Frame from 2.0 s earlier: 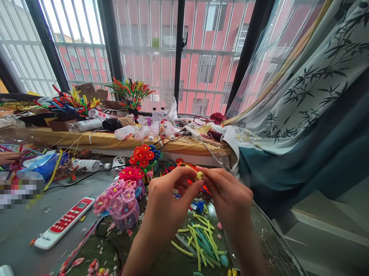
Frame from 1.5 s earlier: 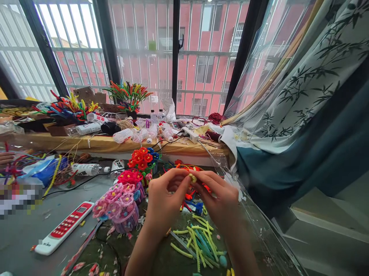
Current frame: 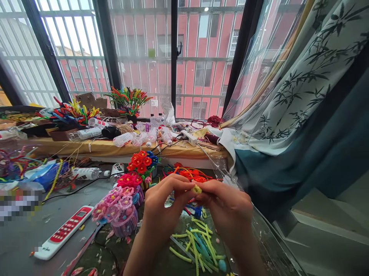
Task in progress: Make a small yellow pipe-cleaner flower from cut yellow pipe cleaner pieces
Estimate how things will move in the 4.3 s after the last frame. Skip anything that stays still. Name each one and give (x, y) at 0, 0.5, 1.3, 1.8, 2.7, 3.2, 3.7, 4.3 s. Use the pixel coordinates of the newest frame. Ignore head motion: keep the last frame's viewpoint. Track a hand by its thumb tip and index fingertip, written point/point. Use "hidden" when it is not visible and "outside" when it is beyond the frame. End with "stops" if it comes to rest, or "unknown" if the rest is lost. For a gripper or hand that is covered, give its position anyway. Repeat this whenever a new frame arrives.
small yellow pipe-cleaner flower: (197, 189) (202, 201) (194, 189) (197, 197) (197, 198) (194, 189) (192, 184) (188, 188)
left hand: (195, 191)/(194, 193) (199, 198)/(201, 208) (195, 195)/(191, 186) (192, 198)/(192, 196) (195, 203)/(196, 194) (192, 194)/(191, 189) (190, 188)/(193, 183) (184, 193)/(189, 186)
right hand: (197, 193)/(191, 193) (206, 197)/(198, 213) (195, 188)/(190, 194) (196, 193)/(188, 199) (191, 196)/(189, 207) (192, 199)/(189, 187) (196, 190)/(192, 183) (192, 193)/(187, 187)

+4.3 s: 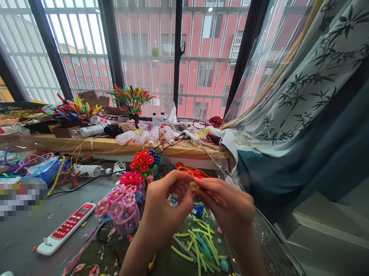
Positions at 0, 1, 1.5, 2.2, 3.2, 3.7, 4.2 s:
small yellow pipe-cleaner flower: (194, 186) (202, 189) (206, 193) (199, 182) (202, 189) (204, 193) (204, 197)
left hand: (189, 191)/(195, 184) (202, 195)/(205, 195) (203, 196)/(207, 198) (196, 188)/(196, 186) (198, 193)/(201, 189) (203, 197)/(205, 194) (205, 200)/(210, 201)
right hand: (198, 191)/(193, 186) (201, 192)/(203, 192) (207, 192)/(204, 197) (201, 190)/(198, 180) (205, 190)/(205, 184) (202, 196)/(205, 191) (202, 195)/(202, 202)

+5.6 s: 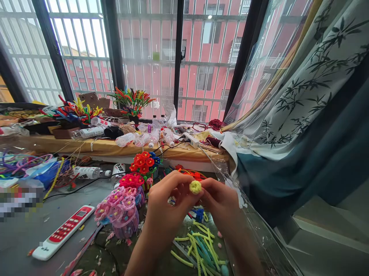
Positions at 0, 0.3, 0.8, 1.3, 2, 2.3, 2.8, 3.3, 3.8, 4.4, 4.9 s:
small yellow pipe-cleaner flower: (195, 187) (191, 182) (193, 179) (195, 173) (194, 171) (198, 171) (202, 175) (201, 180) (197, 183) (198, 190) (198, 191)
left hand: (199, 190)/(197, 191) (198, 188)/(196, 193) (193, 183)/(196, 188) (193, 181)/(200, 187) (199, 181)/(199, 185) (197, 179)/(196, 184) (199, 186)/(201, 190) (193, 187)/(196, 185) (193, 189)/(192, 191) (190, 193)/(192, 198) (192, 195)/(193, 201)
right hand: (193, 191)/(190, 195) (190, 194)/(184, 200) (193, 191)/(189, 201) (188, 193)/(192, 204) (196, 187)/(189, 199) (198, 189)/(192, 200) (198, 183)/(196, 181) (203, 186)/(198, 187) (205, 187)/(196, 189) (202, 194)/(200, 201) (202, 195)/(200, 201)

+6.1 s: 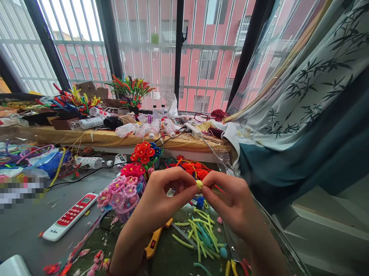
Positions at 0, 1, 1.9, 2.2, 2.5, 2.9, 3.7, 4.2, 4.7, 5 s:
small yellow pipe-cleaner flower: (199, 184) (196, 180) (204, 182) (204, 183) (204, 186) (203, 185) (200, 173) (206, 174) (200, 179) (202, 188)
left hand: (199, 188)/(198, 195) (191, 182)/(195, 193) (199, 186)/(201, 190) (202, 189)/(203, 196) (204, 191)/(204, 198) (201, 190)/(203, 198) (195, 181)/(199, 190) (201, 181)/(203, 185) (201, 184)/(201, 187) (201, 191)/(201, 197)
right hand: (202, 188)/(204, 200) (199, 188)/(198, 196) (207, 181)/(209, 197) (206, 182)/(208, 197) (204, 185)/(209, 199) (203, 186)/(210, 201) (202, 176)/(205, 191) (207, 175)/(213, 193) (203, 182)/(204, 192) (206, 192)/(208, 201)

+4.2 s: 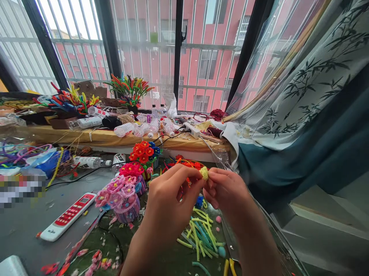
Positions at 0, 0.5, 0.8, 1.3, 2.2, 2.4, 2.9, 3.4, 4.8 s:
small yellow pipe-cleaner flower: (204, 173) (198, 178) (199, 188) (202, 198) (202, 192) (202, 186) (196, 182) (193, 181) (197, 174)
left hand: (199, 180)/(201, 184) (199, 184)/(198, 186) (199, 190)/(199, 196) (199, 194)/(197, 206) (199, 194)/(198, 206) (198, 192)/(197, 200) (190, 187)/(193, 196) (190, 184)/(190, 194) (195, 181)/(194, 188)
right hand: (205, 175)/(210, 192) (201, 182)/(202, 191) (204, 191)/(205, 200) (207, 203)/(210, 212) (204, 197)/(208, 205) (206, 192)/(206, 201) (200, 186)/(200, 191) (200, 185)/(194, 194) (203, 183)/(195, 185)

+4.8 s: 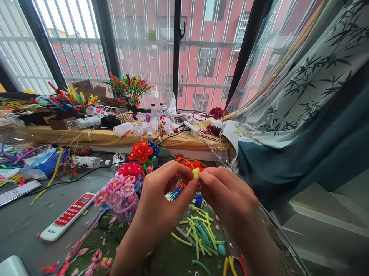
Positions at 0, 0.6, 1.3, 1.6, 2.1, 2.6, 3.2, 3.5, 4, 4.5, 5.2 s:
small yellow pipe-cleaner flower: (196, 173) (186, 179) (191, 174) (192, 175) (194, 184) (195, 177) (188, 187) (186, 188) (188, 181) (208, 183) (200, 179)
left hand: (194, 180)/(193, 187) (186, 185)/(186, 193) (188, 183)/(192, 191) (187, 182)/(192, 188) (191, 183)/(191, 194) (192, 186)/(193, 194) (189, 189)/(186, 197) (187, 189)/(184, 194) (180, 186)/(184, 199) (189, 197)/(199, 191) (192, 193)/(202, 190)
right hand: (202, 182)/(194, 184) (194, 184)/(187, 190) (196, 183)/(193, 181) (196, 184)/(194, 182) (198, 186)/(197, 194) (200, 183)/(197, 190) (196, 191)/(187, 196) (197, 192)/(184, 195) (198, 189)/(187, 189) (205, 186)/(202, 188) (204, 185)/(199, 189)

